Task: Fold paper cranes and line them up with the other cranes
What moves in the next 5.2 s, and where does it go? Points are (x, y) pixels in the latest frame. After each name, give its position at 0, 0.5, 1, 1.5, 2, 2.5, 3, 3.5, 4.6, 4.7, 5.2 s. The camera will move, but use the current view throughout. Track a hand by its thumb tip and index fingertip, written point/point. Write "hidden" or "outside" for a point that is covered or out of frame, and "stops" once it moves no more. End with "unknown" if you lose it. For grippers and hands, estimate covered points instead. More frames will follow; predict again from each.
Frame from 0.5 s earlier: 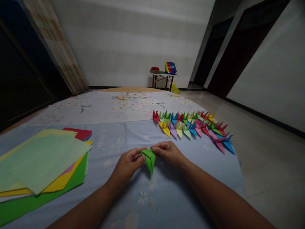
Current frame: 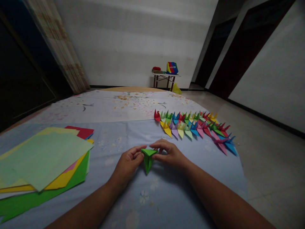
green folded origami paper: (148, 158) (150, 156) (148, 154) (146, 153) (147, 151) (147, 144) (143, 140) (142, 140) (143, 146) (142, 147) (148, 150)
left hand: (146, 154)/(147, 147) (152, 159)/(150, 146) (147, 152)/(148, 148) (145, 151)/(147, 148) (146, 150)/(145, 154) (146, 145)/(147, 147) (142, 140)/(143, 145) (142, 140)/(143, 142) (146, 147)/(144, 135) (145, 148)/(142, 135) (148, 152)/(148, 141)
right hand: (154, 158)/(150, 148) (154, 148)/(152, 152) (155, 145)/(156, 141) (155, 161)/(151, 150) (153, 160)/(150, 149) (156, 147)/(152, 146) (152, 142)/(150, 142) (150, 142)/(148, 142) (150, 149)/(151, 148) (150, 148)/(151, 147) (154, 140)/(153, 139)

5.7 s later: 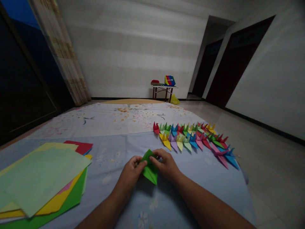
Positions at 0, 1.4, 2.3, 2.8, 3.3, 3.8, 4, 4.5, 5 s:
green folded origami paper: (150, 167) (139, 164) (142, 165) (138, 163) (139, 165) (139, 164) (140, 166) (142, 168) (144, 172)
left hand: (148, 161)/(146, 162) (144, 161)/(141, 155) (146, 157)/(145, 157) (145, 159)/(140, 155) (147, 159)/(141, 150) (147, 159)/(141, 153) (146, 159)/(143, 155) (149, 164)/(145, 156) (151, 169)/(148, 156)

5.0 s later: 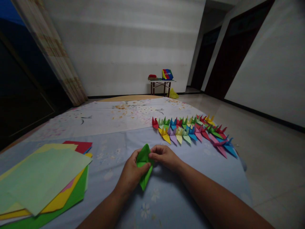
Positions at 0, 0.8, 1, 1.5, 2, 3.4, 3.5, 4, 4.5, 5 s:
green folded origami paper: (144, 166) (148, 170) stops
left hand: (151, 163)/(148, 150) (151, 168)/(149, 153) (152, 168)/(151, 154) (153, 169)/(150, 157) (153, 170)/(151, 156) (154, 172)/(152, 156) (154, 172)/(153, 155) (154, 173)/(152, 156) (153, 170)/(150, 155) (152, 168)/(148, 153)
right hand: (149, 155)/(151, 156) (152, 151)/(152, 150) (152, 150)/(153, 149) (154, 148)/(150, 145) (152, 153)/(151, 153) (153, 152)/(154, 153) (153, 152)/(154, 152) (155, 145)/(156, 154) (151, 156)/(153, 158) (150, 157)/(151, 158)

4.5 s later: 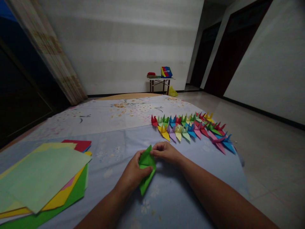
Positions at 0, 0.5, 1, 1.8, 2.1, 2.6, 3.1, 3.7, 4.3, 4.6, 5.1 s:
green folded origami paper: (147, 169) (148, 169) (148, 170) (147, 166) (147, 164) (145, 164) (146, 169) (146, 156) (149, 157) (148, 160) (147, 161)
left hand: (152, 168)/(149, 152) (152, 165)/(147, 150) (145, 169)/(151, 155) (147, 184)/(155, 175) (150, 186)/(156, 175) (153, 187)/(156, 173) (156, 209)/(158, 197) (139, 156)/(144, 152) (145, 156)/(149, 156) (148, 159)/(150, 162) (148, 159)/(148, 161)
right hand: (150, 153)/(152, 155) (149, 155)/(151, 156) (149, 156)/(148, 156) (148, 157)/(146, 152) (149, 155)/(147, 150) (151, 161)/(152, 160) (151, 163)/(152, 161) (152, 150)/(154, 150) (148, 153)/(151, 149) (147, 155)/(150, 151) (147, 156)/(148, 150)

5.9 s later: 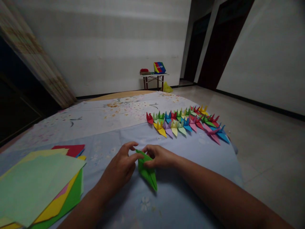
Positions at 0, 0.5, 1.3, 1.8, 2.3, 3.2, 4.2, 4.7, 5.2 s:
green folded origami paper: (147, 169) (147, 172) (144, 168) (143, 169) (143, 168) (145, 156) (147, 161) stops
left hand: (131, 162)/(143, 159) (132, 160)/(136, 164) (137, 154)/(140, 153) (134, 150)/(139, 152) (136, 151)/(139, 152) (141, 154)/(139, 151) (144, 168)/(147, 163) (145, 168)/(147, 160) (145, 169)/(146, 160)
right hand: (145, 167)/(142, 158) (146, 171)/(140, 162) (144, 166)/(139, 156) (142, 167)/(138, 154) (140, 168)/(137, 155) (143, 153)/(144, 143) (145, 158)/(148, 156) (149, 165)/(146, 154) (148, 165)/(144, 151)

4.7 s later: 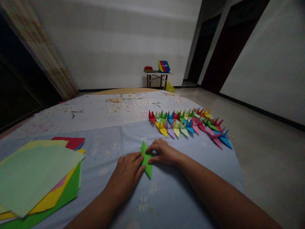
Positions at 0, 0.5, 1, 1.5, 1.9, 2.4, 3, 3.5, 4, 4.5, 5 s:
right hand: (149, 164)/(146, 153) (148, 164)/(145, 150) (148, 164)/(145, 148) (148, 164)/(147, 152) (149, 165)/(147, 152) (148, 165)/(147, 153) (148, 164)/(147, 152) (148, 164)/(147, 152) (149, 163)/(147, 152) (144, 156)/(141, 150) (143, 151)/(142, 147)

